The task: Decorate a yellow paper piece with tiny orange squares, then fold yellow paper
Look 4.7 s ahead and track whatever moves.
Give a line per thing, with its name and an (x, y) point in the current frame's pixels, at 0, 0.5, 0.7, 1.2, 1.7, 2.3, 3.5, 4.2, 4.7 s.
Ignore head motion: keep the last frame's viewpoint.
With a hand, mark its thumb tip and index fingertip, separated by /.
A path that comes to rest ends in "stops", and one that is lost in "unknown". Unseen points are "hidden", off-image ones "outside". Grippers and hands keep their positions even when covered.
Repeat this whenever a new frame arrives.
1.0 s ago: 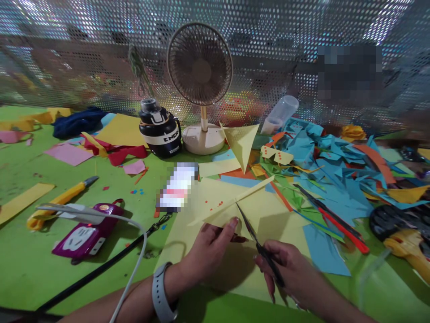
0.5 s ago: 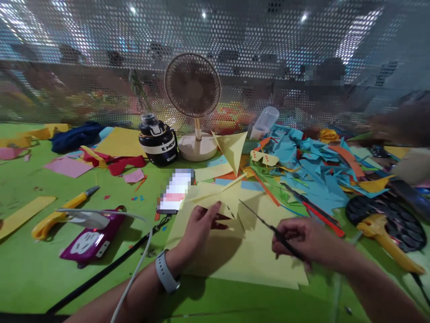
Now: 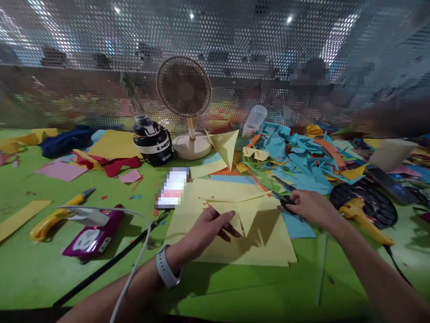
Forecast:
folded yellow paper piece: (237, 211) (240, 213) (242, 213) (244, 220) (248, 224) (244, 220) (241, 219) stops
left hand: (238, 213)/(232, 226) (240, 213)/(235, 227) (239, 211)/(232, 223) (241, 215)/(236, 229) (239, 242)/(245, 234) (234, 246)/(242, 230) (235, 242)/(241, 233) (240, 242)/(247, 226) (240, 243)/(246, 230)
right hand: (282, 204)/(292, 207) (281, 206)/(291, 206) (284, 208)/(289, 206) (263, 219)/(253, 211) (256, 228)/(249, 228) (249, 217)/(248, 220) (247, 217)/(244, 210) stops

